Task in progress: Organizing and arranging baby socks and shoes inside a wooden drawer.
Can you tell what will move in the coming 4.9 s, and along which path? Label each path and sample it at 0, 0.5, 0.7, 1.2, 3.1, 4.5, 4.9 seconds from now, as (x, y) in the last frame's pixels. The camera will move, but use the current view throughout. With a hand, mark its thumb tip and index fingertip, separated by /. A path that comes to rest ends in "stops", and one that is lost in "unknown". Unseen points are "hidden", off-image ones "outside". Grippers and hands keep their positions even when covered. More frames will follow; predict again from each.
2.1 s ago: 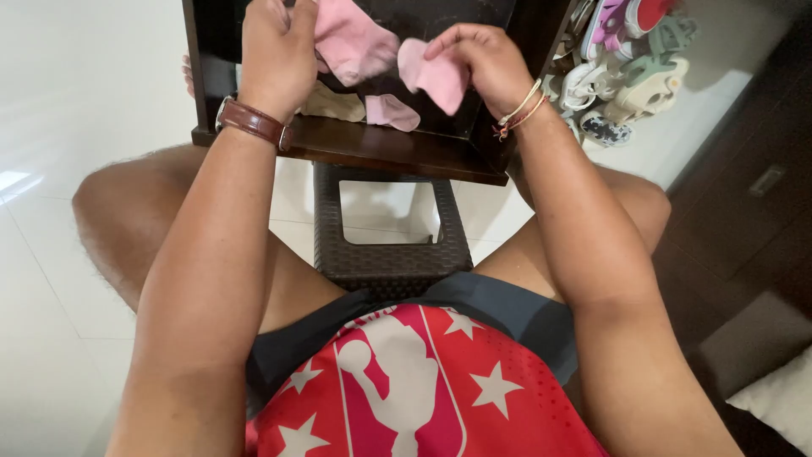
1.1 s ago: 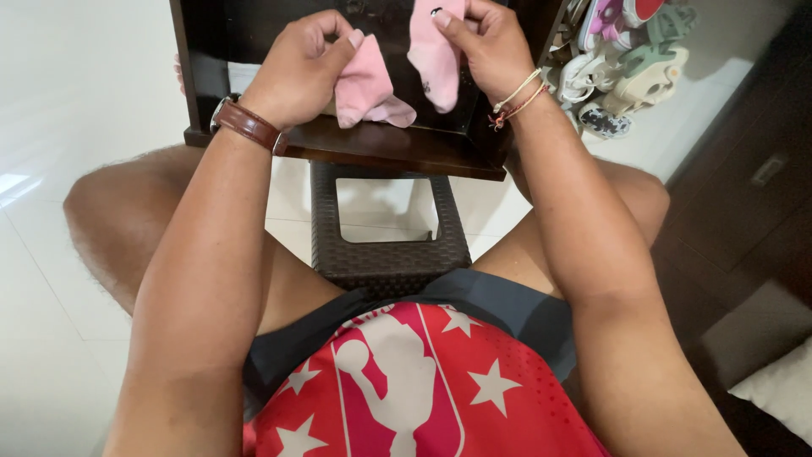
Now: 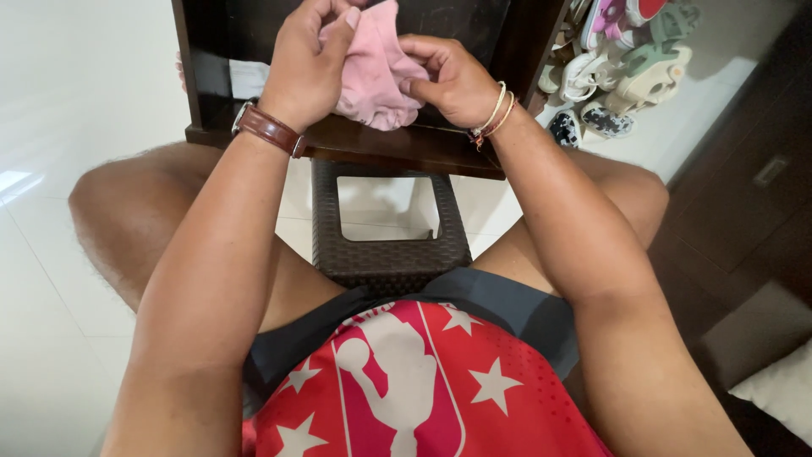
pink baby sock: (368, 63) (367, 78) (361, 65) (367, 54) (361, 50) (396, 110) (406, 118)
pink baby sock: (391, 84) (383, 85) (374, 77) (375, 64) (367, 56) (403, 113) (413, 122)
left hand: (350, 13)/(349, 34) (350, 20)/(353, 36) (330, 8)/(306, 33) (328, 6)/(312, 33) unknown
right hand: (396, 86)/(378, 62) (371, 106)/(378, 52) (382, 87)/(414, 74) (391, 66)/(405, 95) (403, 86)/(399, 56) (413, 104)/(383, 68) (403, 124)/(392, 101)

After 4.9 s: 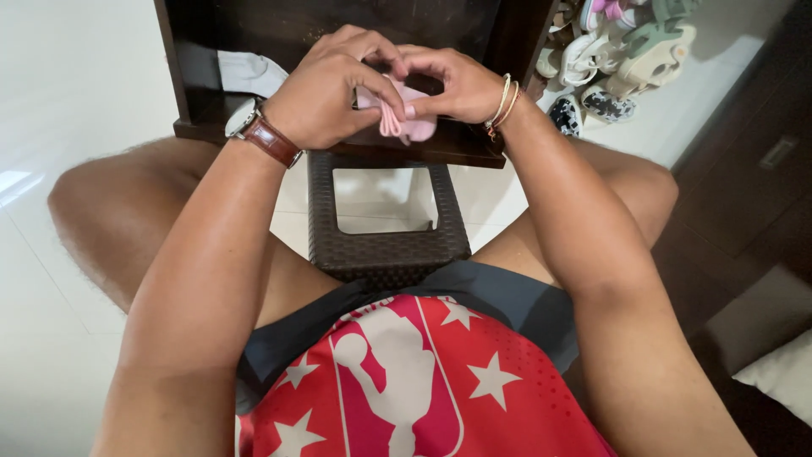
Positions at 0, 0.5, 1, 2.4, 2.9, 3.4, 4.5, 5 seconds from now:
pink baby sock: (400, 108) (404, 106) (405, 84) (425, 106) (411, 104) (410, 106) (420, 108) (417, 107)
pink baby sock: (407, 112) (411, 111) (413, 89) (427, 106) (411, 107) (411, 109) (422, 109) (419, 109)
left hand: (389, 111)/(405, 118) (369, 92)/(395, 103) (366, 93)/(385, 76) (361, 103)/(359, 67) (361, 103)/(359, 68) (358, 105)/(356, 70) (358, 108)/(356, 71) (363, 107)/(361, 74)
right hand: (397, 114)/(385, 91) (405, 103)/(411, 96) (410, 83)/(412, 48) (447, 105)/(447, 86) (413, 106)/(414, 88) (414, 108)/(420, 91) (437, 104)/(436, 90) (415, 88)/(417, 84)

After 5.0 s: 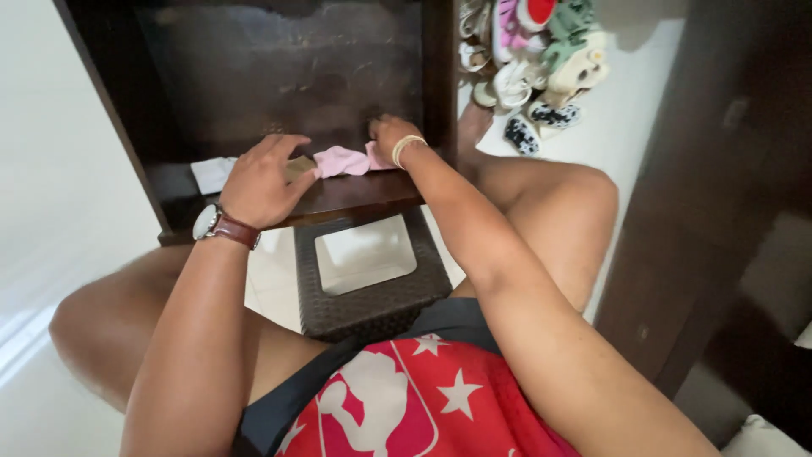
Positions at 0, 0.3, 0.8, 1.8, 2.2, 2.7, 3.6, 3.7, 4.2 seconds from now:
pair of pink and white sneakers: hidden hidden hidden outside (613, 40) (313, 72) outside outside outside
left hand: (316, 170)/(308, 144) (326, 176)/(319, 149) (339, 191)/(338, 168) (388, 205)/(386, 180) (361, 192)/(362, 164) (338, 174)/(286, 112) (295, 145)/(263, 121) (300, 147)/(269, 122) (344, 181)/(318, 158)
right hand: (374, 141)/(375, 137) (434, 45)/(447, 47) outside outside (589, 114)/(607, 86) (340, 137)/(332, 111) (237, 44)/(222, 20) (234, 35)/(219, 11) (234, 14)/outside

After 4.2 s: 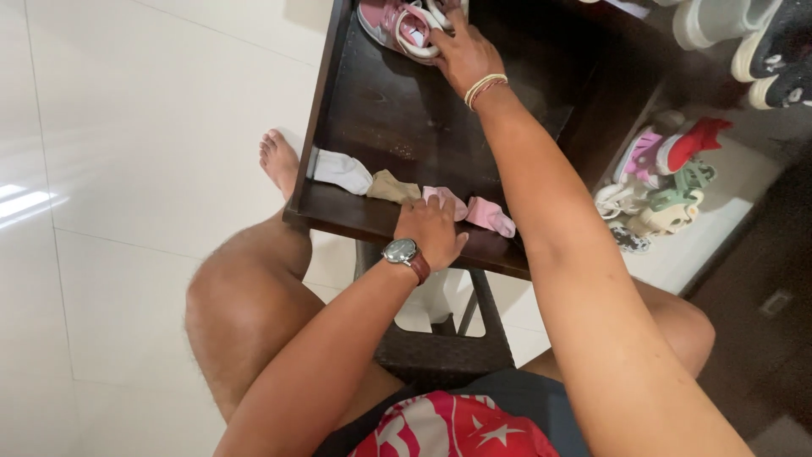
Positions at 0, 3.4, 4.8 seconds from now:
left hand: (466, 235)/(448, 204) (461, 265)/(450, 238) (454, 264)/(446, 229)

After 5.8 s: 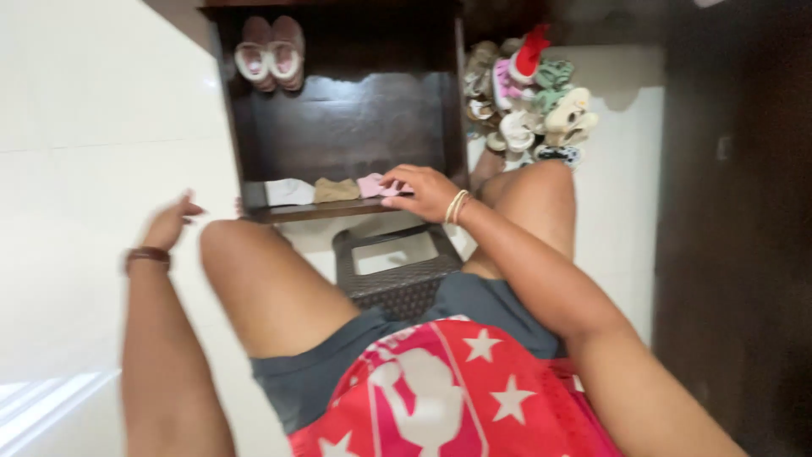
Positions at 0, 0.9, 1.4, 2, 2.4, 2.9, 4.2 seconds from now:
pair of pastel sneakers with purple straps: outside outside outside outside outside hidden (364, 71)
left hand: (191, 196)/(199, 212) (245, 220)/(245, 227) (172, 165)/(173, 171) (492, 175)/(489, 162) (500, 174)/(497, 168) (462, 196)/(457, 189) (386, 220)/(377, 205)
right hand: (387, 203)/(382, 186) (375, 187)/(371, 174) (375, 184)/(375, 171) (540, 70)/(556, 52) (663, 11)/outside unknown

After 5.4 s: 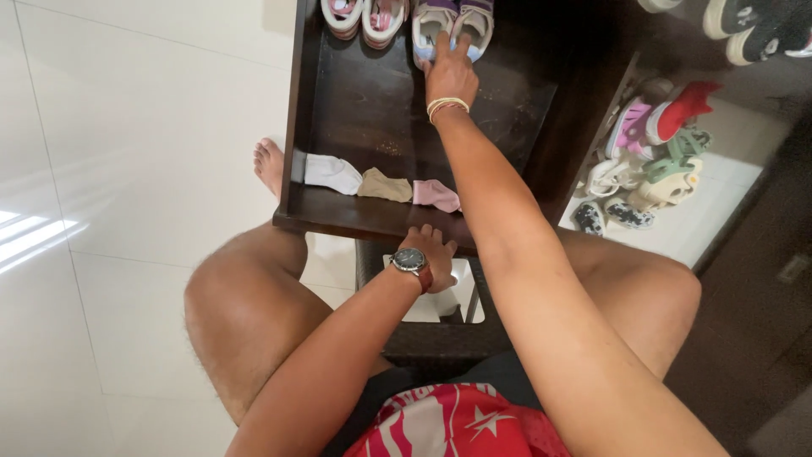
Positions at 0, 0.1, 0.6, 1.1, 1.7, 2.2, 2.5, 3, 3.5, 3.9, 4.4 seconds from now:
pair of pastel sneakers with purple straps: (453, 28) (453, 30) (446, 37) (444, 40) (444, 41) (440, 44) (439, 46) (457, 70) stops
left hand: (455, 279)/(450, 249) (455, 281)/(450, 249) (455, 282)/(448, 250) (453, 282)/(446, 253) (452, 282)/(446, 251) (453, 285)/(449, 252) (454, 285)/(447, 253) (451, 271)/(447, 240) outside outside outside
right hand: (427, 62)/(442, 38) (428, 60)/(443, 36) (440, 71)/(449, 50) (457, 66)/(456, 41) (439, 67)/(454, 42) (420, 64)/(453, 41) (440, 69)/(443, 53) (438, 121)/(445, 89) (541, 305)/(546, 275) (516, 311)/(518, 291) (526, 298)/(525, 283)

